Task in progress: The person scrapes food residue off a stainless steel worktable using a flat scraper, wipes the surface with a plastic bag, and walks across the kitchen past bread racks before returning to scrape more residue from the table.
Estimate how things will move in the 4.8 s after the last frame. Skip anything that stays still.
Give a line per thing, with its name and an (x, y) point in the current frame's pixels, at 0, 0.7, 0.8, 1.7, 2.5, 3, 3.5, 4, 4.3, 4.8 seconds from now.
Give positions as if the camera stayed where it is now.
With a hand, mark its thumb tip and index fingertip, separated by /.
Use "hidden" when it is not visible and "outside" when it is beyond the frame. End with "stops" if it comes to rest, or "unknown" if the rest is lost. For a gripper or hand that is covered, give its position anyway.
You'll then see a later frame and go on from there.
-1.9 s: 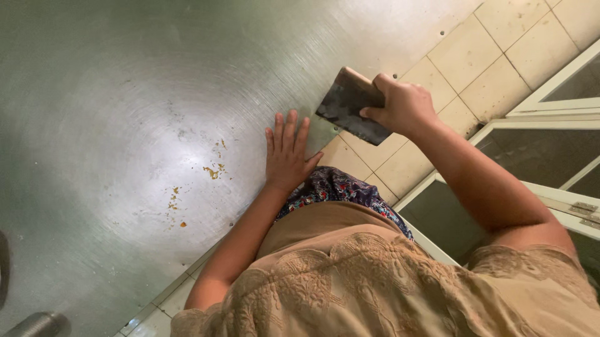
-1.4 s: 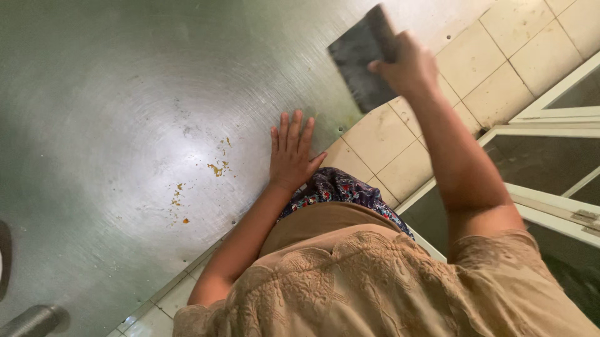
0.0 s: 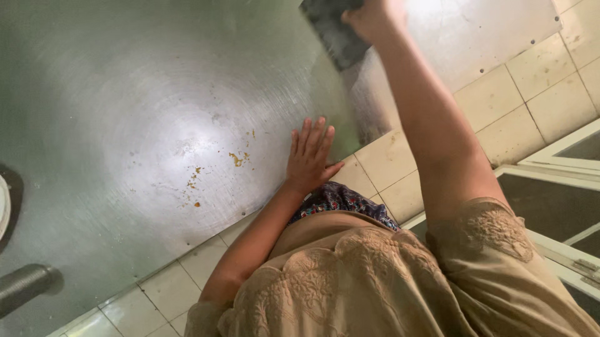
flat metal scraper with wooden handle: hidden (424, 61) (365, 85) (387, 76) (442, 32) outside outside (374, 3) (320, 51) (352, 91)
left hand: (343, 163)/(331, 125) (341, 165)/(324, 126) (341, 164)/(323, 125) (385, 129)/(377, 66) (350, 138)/(328, 85) (340, 128)/(311, 85) (345, 133)/(316, 92) (323, 145)/(287, 110) (279, 160)/(235, 133) (219, 205)/(176, 175)

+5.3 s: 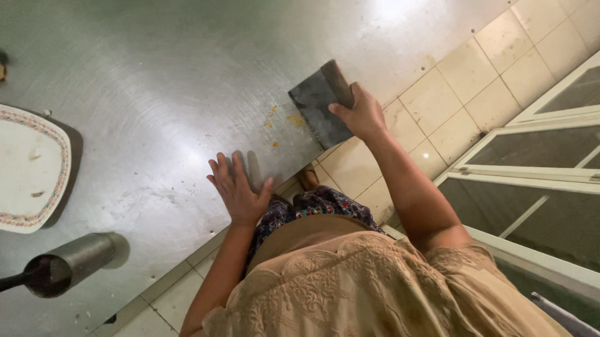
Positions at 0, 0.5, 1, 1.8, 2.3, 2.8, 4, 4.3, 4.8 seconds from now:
flat metal scraper with wooden handle: (324, 104) (392, 71) (402, 55) outside outside (261, 11) (241, 24) (235, 17) (219, 16)
left hand: (271, 179)/(235, 155) (266, 175)/(227, 155) (272, 162)/(233, 143) (276, 160)/(235, 148) (279, 164)/(238, 153) (280, 162)/(238, 151) (215, 65)/(182, 54) stops
right hand: (338, 107)/(353, 94) (399, 73)/(417, 64) (406, 50)/(418, 40) outside outside (269, 16)/outside (256, 20)/outside (247, 15)/outside (229, 24)/outside

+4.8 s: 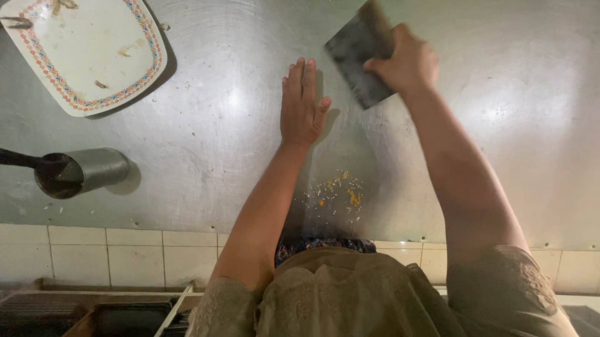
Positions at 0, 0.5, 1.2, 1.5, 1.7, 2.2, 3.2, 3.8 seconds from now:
flat metal scraper with wooden handle: (363, 55) (373, 72) (381, 68) (377, 72) (373, 71) (354, 96) (328, 86) (326, 104)
left hand: (330, 98)/(310, 60) (331, 96)/(311, 58) (329, 93)/(311, 56) (330, 92)/(310, 55) (329, 92)/(310, 54) (329, 90)/(309, 51) (264, 135)/(265, 90) (269, 164)/(264, 123)
right hand: (364, 68)/(392, 41) (382, 84)/(409, 59) (378, 83)/(406, 61) (376, 84)/(404, 60) (372, 87)/(399, 60) (362, 108)/(383, 81) (332, 96)/(345, 66) (331, 117)/(344, 89)

